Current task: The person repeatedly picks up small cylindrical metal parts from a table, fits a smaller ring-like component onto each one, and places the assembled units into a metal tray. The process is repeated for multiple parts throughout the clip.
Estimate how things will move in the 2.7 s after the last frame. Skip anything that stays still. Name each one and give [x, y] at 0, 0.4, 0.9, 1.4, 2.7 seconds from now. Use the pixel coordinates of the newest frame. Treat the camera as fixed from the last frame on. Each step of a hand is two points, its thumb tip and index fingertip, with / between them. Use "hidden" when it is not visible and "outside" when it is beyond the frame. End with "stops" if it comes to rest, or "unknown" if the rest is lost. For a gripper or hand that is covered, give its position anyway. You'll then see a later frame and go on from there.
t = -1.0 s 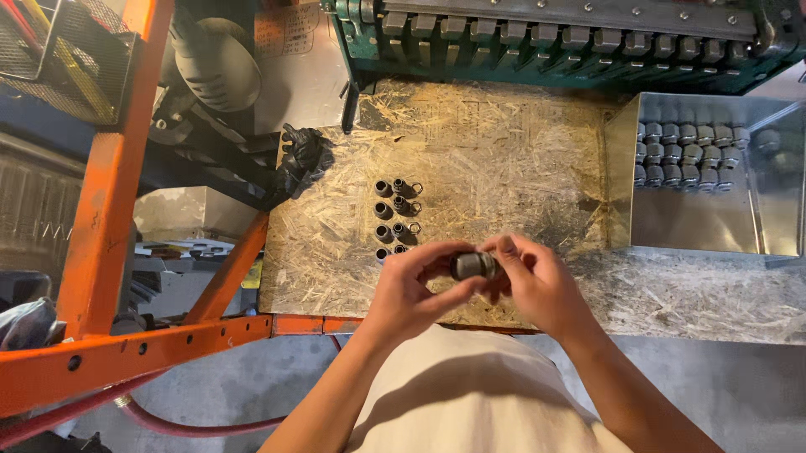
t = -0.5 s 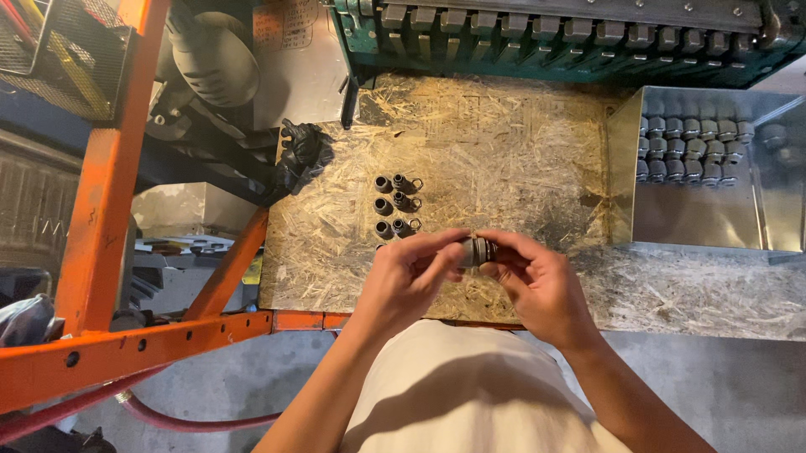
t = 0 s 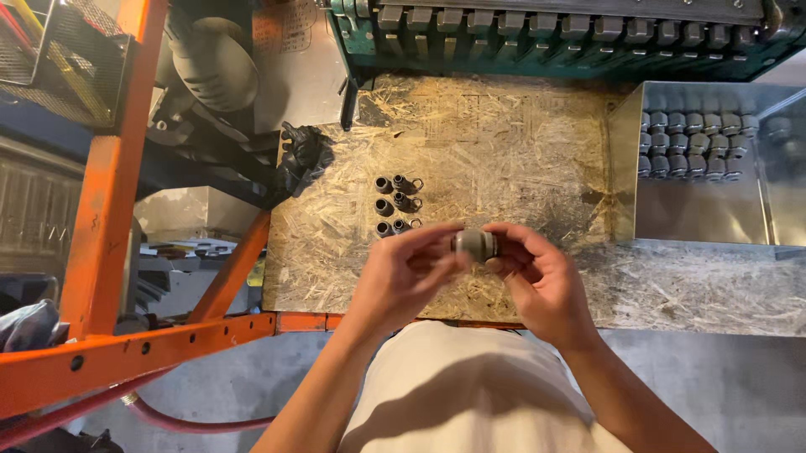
cylindrical metal fitting with ring: [475, 245] [479, 245] [482, 251] [487, 254] [539, 276]
left hand: [461, 262]/[462, 230] [481, 275]/[472, 198] [457, 226]/[475, 245] [483, 276]/[486, 239] [539, 286]/[524, 257]
right hand: [490, 263]/[487, 230] [496, 267]/[497, 231] [498, 267]/[495, 232] [500, 268]/[497, 236] [533, 307]/[534, 260]

